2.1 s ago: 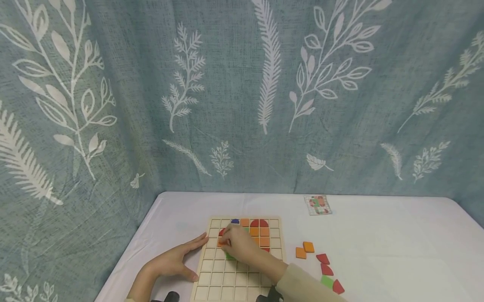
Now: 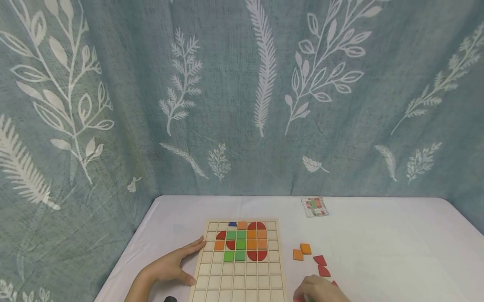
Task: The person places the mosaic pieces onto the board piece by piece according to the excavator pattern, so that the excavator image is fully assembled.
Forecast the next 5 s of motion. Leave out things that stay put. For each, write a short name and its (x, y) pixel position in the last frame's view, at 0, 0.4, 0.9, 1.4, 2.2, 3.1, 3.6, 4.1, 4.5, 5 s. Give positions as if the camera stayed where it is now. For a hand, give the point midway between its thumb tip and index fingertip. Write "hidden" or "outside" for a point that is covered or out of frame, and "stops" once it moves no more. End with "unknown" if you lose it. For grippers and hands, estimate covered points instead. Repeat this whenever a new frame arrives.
red quarter-circle tile: (299, 299) (301, 297) (293, 286) (266, 259) (217, 256) stops
right hand: (283, 300) (285, 297) (277, 283) (252, 257) (205, 254) (213, 263) (239, 266) (289, 256) (306, 272) (305, 284)

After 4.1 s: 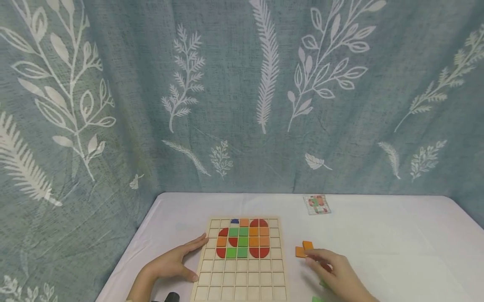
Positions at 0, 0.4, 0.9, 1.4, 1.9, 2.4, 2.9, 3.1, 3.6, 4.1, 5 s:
green square tile: (324, 284) (324, 284) (326, 282) (322, 282) (277, 273) (229, 277) stops
right hand: (292, 253) (309, 268) (308, 280) (303, 279) (260, 271) (217, 274) (216, 280) (218, 283) (255, 264) (294, 240) (296, 243)

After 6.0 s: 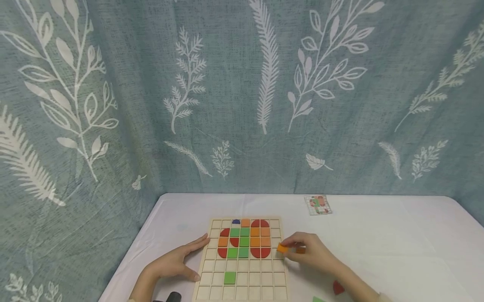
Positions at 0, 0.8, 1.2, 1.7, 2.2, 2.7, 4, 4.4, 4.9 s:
orange square tile: (282, 249) (232, 265) stops
red quarter-circle tile: (322, 258) (322, 258) (322, 258) (322, 258) (323, 258) (324, 259) (244, 288) (229, 293) (229, 292)
right hand: (271, 247) (222, 263) (221, 266) (227, 267) (278, 254) (311, 256) (232, 284) (215, 291) (216, 290)

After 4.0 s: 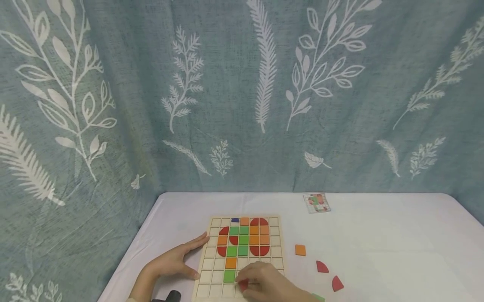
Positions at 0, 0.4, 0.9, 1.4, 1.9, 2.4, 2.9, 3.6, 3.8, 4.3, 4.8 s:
red quarter-circle tile: (243, 285) (228, 290) stops
green square tile: (318, 298) (318, 298) (318, 298) (318, 298) (318, 298) (318, 298) (318, 298) (306, 292) (290, 290) (248, 289) (238, 291)
right hand: (231, 281) (214, 289) (215, 288) (216, 288) (221, 283) (276, 256) (297, 291) (288, 290) (273, 287) (234, 286) (227, 289)

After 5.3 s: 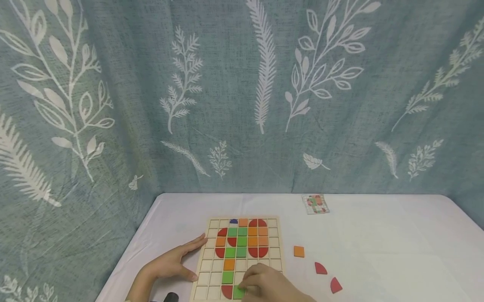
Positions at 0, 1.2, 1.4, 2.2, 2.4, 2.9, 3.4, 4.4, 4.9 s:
orange square tile: (299, 252) (295, 254) (284, 261) (251, 291) stops
red quarter-circle tile: (321, 268) (321, 268) (321, 268) (321, 268) (321, 268) (321, 268) (321, 268) (318, 271) (278, 274)
right hand: (231, 287) (279, 251) (269, 257) (238, 291) (238, 291) (240, 294) (268, 271) (300, 267) (261, 272)

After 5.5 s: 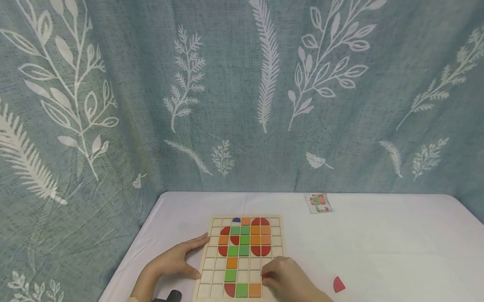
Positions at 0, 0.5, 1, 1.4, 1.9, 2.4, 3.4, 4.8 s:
red quarter-circle tile: (339, 284) (339, 284) (339, 284) (339, 284) (337, 281) (307, 269) (276, 283) (267, 290)
right hand: (251, 274) (252, 276) (285, 269) (319, 276) (319, 279) (292, 264) (259, 284) (252, 291)

